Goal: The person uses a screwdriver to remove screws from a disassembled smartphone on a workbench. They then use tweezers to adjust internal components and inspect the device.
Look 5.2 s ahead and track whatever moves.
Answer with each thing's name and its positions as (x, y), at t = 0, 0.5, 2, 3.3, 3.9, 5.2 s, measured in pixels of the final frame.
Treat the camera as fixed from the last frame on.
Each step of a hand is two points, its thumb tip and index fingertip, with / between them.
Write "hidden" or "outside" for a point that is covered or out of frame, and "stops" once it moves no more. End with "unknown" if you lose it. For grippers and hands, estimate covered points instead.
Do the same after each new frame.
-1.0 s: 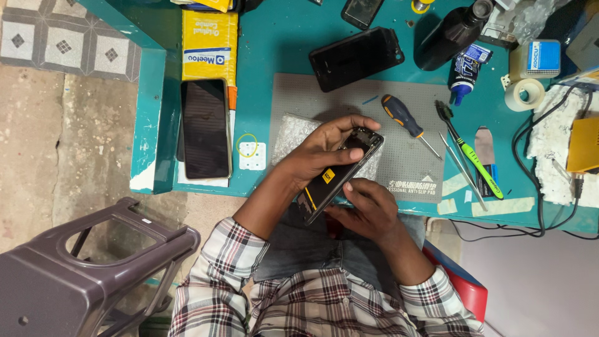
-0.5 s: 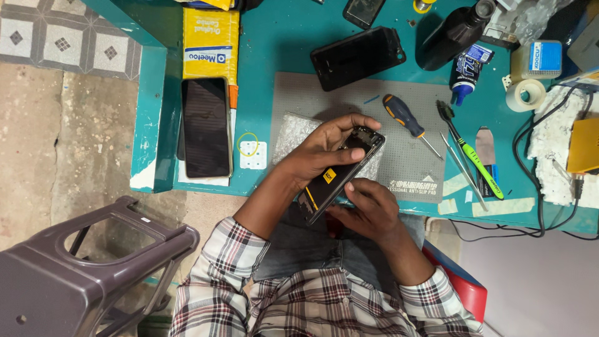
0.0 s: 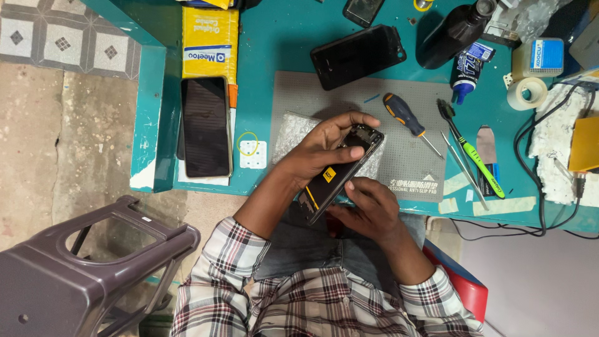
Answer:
long metal tweezers: (465, 171) (465, 171) (462, 157) (438, 210) (430, 212) (433, 199)
left hand: (362, 155)/(377, 125) (362, 154)/(377, 124) (354, 148)/(366, 119) (358, 152)/(365, 123) (359, 153)/(365, 123) (363, 147)/(363, 117)
right hand: (326, 208)/(346, 185) (326, 206)/(346, 184) (469, 166)/(473, 170) (399, 190)/(413, 180) (388, 184)/(404, 180) (394, 177)/(411, 172)

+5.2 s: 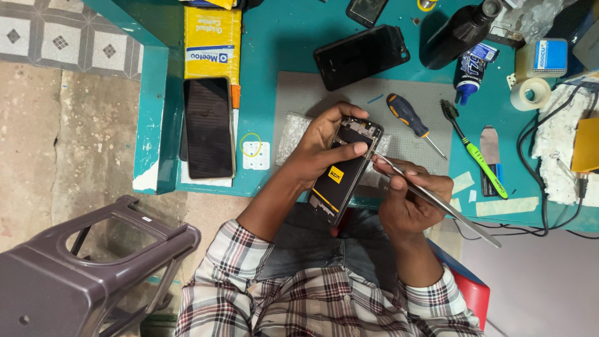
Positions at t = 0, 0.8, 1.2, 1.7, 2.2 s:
long metal tweezers: (437, 200) (440, 194) (436, 185) stops
right hand: (397, 178)/(414, 173) (415, 181)/(424, 166) (410, 173)/(418, 163) (407, 171)/(417, 163) (404, 168)/(416, 163)

